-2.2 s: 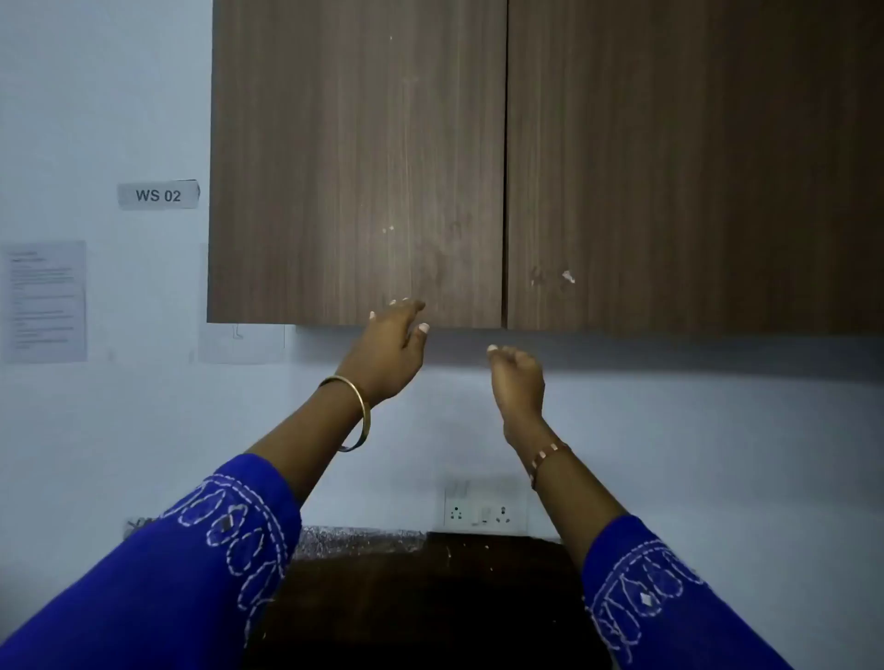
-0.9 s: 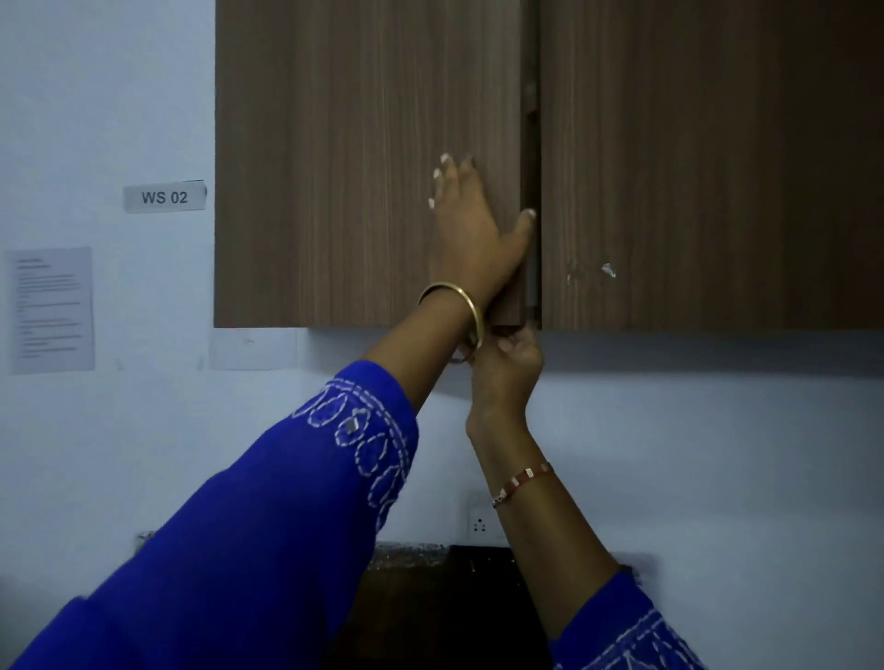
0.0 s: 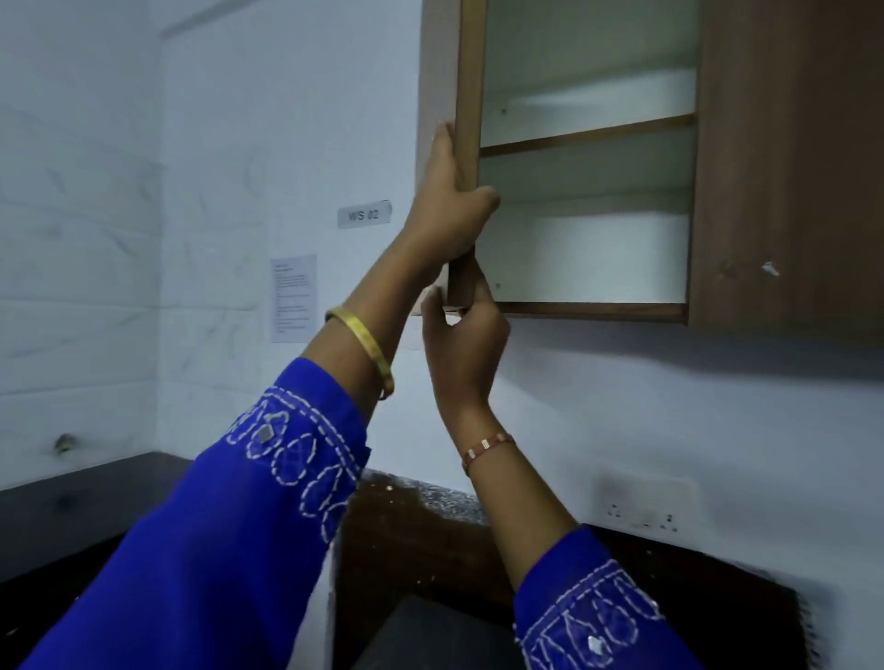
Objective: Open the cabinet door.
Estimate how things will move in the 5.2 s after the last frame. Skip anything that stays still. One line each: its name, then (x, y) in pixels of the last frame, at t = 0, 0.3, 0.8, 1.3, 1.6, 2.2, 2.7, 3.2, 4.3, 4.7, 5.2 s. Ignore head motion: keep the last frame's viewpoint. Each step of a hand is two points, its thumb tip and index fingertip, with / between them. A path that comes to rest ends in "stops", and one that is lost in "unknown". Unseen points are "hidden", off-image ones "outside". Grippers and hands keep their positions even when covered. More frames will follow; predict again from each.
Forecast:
wooden cabinet door: (449, 124) (365, 115) (270, 125) (272, 142) (277, 155) stops
wooden cabinet door: (790, 163) (790, 163) (790, 163) (790, 163) (790, 163) (790, 163) (790, 163) (790, 163) outside outside hidden
left hand: (489, 199)/(453, 129) (346, 192)/(344, 141) (178, 208)/(188, 184) (173, 199)/(172, 161) (167, 192)/(156, 133) (528, 273)/(525, 212) (671, 293)/(661, 250) (698, 275)/(685, 249) outside outside unknown
right hand: (438, 286)/(456, 254) (310, 281)/(349, 245) (195, 307)/(227, 261) (214, 305)/(233, 260) (250, 301)/(284, 261) (616, 319)/(640, 277) (731, 343)/(769, 293) (725, 335)/(761, 265) outside outside unknown

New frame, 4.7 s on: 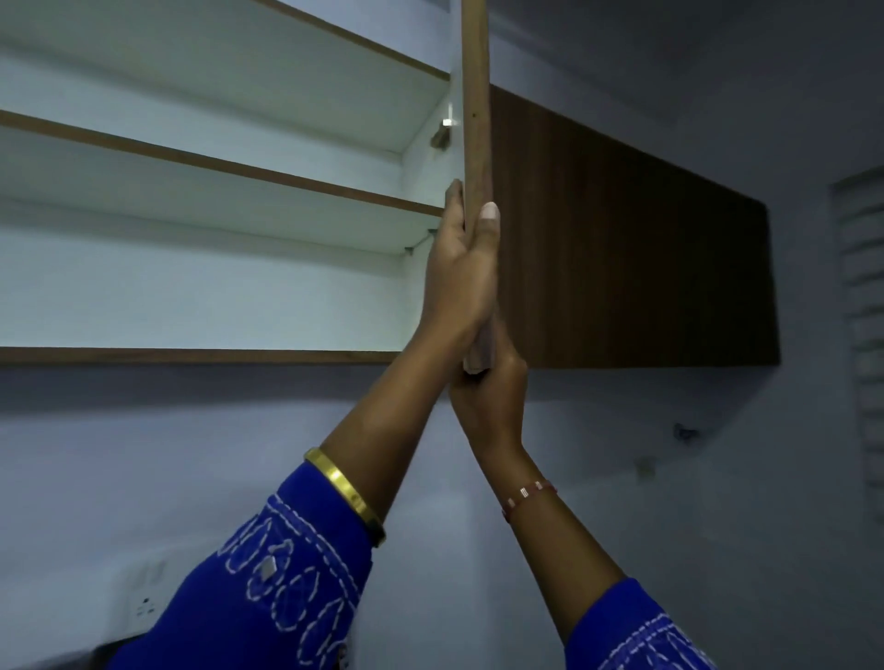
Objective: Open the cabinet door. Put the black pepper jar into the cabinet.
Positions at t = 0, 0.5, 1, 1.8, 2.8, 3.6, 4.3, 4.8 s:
wooden cabinet door: (472, 159) (567, 189) (599, 226) (617, 249) (617, 249) hidden hidden hidden
left hand: (489, 200)/(459, 173) (682, 248)/(622, 200) (734, 274)/(679, 223) (492, 342)/(480, 298) outside outside outside unknown
right hand: (449, 346)/(476, 301) (595, 350)/(614, 328) (647, 354)/(660, 341) (486, 385)/(514, 362) outside outside outside unknown

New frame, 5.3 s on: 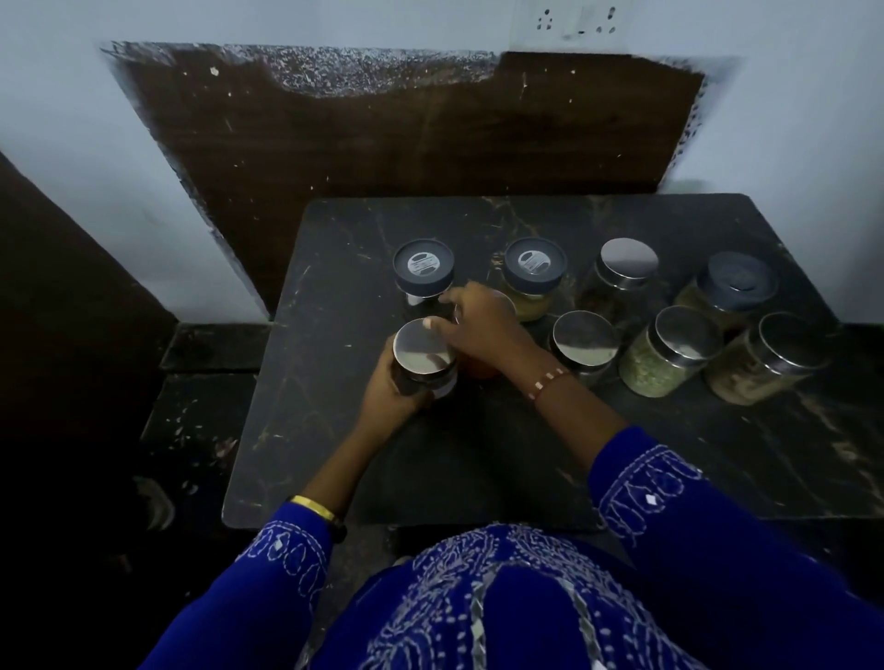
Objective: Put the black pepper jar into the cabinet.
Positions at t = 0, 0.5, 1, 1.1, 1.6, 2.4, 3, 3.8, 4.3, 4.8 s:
black pepper jar: (424, 365) (410, 321) (419, 118) (429, 75) (434, 0) outside hidden outside outside hidden
left hand: (443, 394)/(416, 335) (427, 342)/(394, 293) (440, 125)/(412, 88) (436, 69)/(426, 55) outside outside unknown
right hand: (427, 317)/(438, 293) (416, 304)/(421, 266) (463, 135)/(456, 101) (469, 104)/(473, 49) (475, 35)/outside outside unknown

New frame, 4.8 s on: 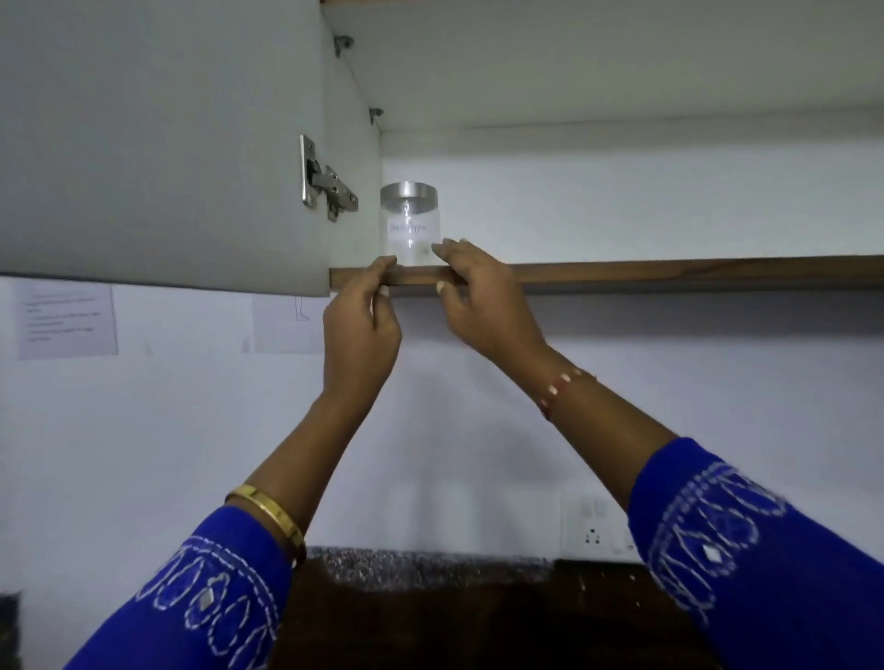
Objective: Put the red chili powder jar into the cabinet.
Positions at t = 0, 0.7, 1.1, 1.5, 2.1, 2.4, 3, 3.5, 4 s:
red chili powder jar: outside outside outside outside outside outside outside outside (665, 631)
left hand: (376, 291)/(389, 255) outside outside outside outside outside outside outside (522, 497)/(573, 499)
right hand: (445, 284)/(437, 245) outside outside outside outside outside outside outside (659, 627)/(664, 514)

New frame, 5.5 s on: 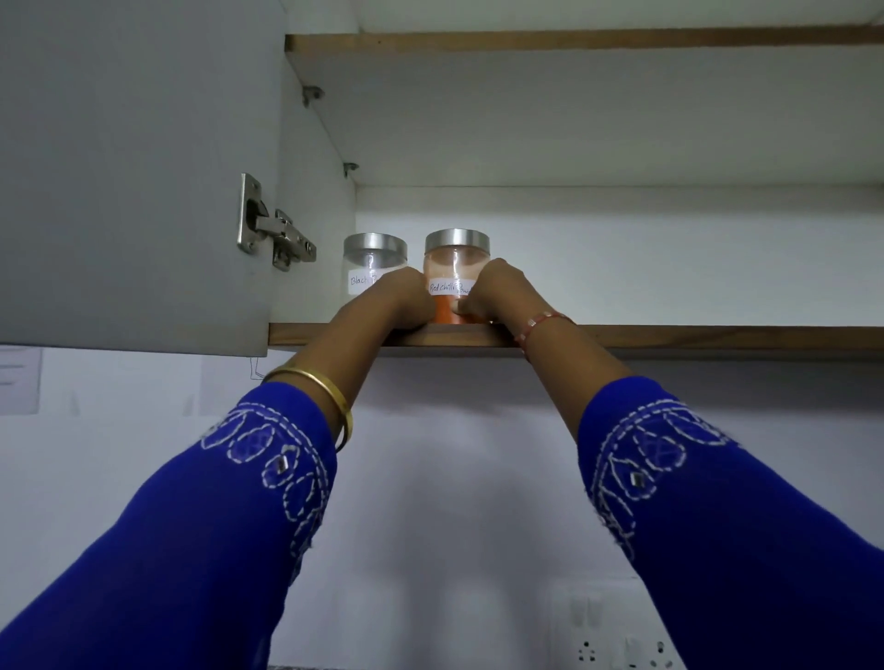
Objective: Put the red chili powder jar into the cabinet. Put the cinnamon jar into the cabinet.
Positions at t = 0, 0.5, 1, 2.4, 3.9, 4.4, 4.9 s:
left hand: (428, 302)/(425, 289) (417, 297)/(418, 288) (410, 294)/(426, 306) outside unknown
right hand: (452, 303)/(480, 275) (445, 301)/(464, 277) (459, 300)/(469, 279) outside unknown

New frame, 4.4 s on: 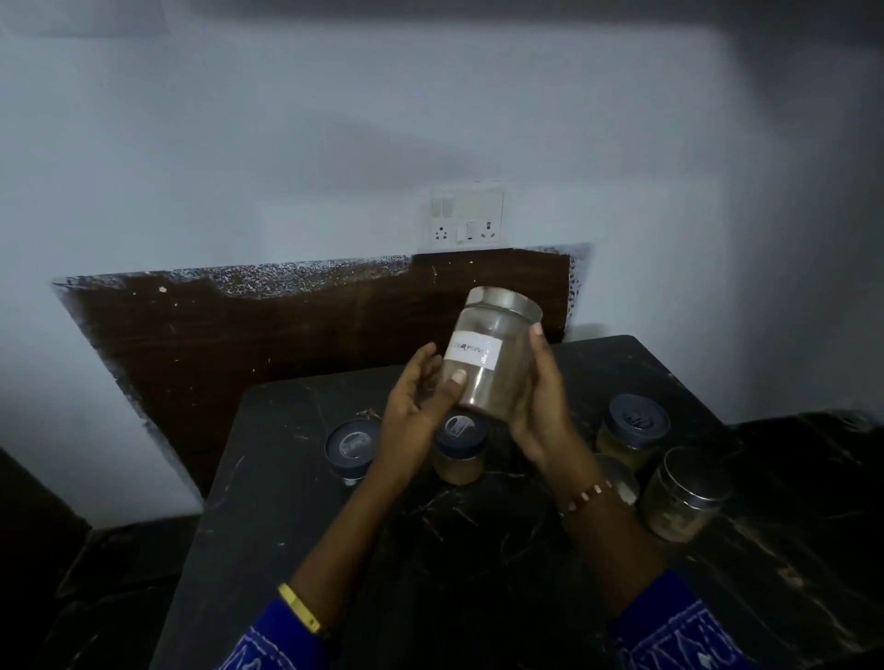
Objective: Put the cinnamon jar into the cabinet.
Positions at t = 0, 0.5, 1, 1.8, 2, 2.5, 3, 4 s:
cinnamon jar: (489, 354) (460, 330) (447, 211) outside outside outside outside hidden
left hand: (472, 379)/(443, 342) (479, 369)/(436, 318) (463, 258)/(425, 203) outside outside outside outside (430, 202)/(440, 172)
right hand: (528, 329)/(488, 330) (504, 312)/(475, 315) (476, 216)/(466, 207) outside outside outside outside (501, 202)/(509, 163)

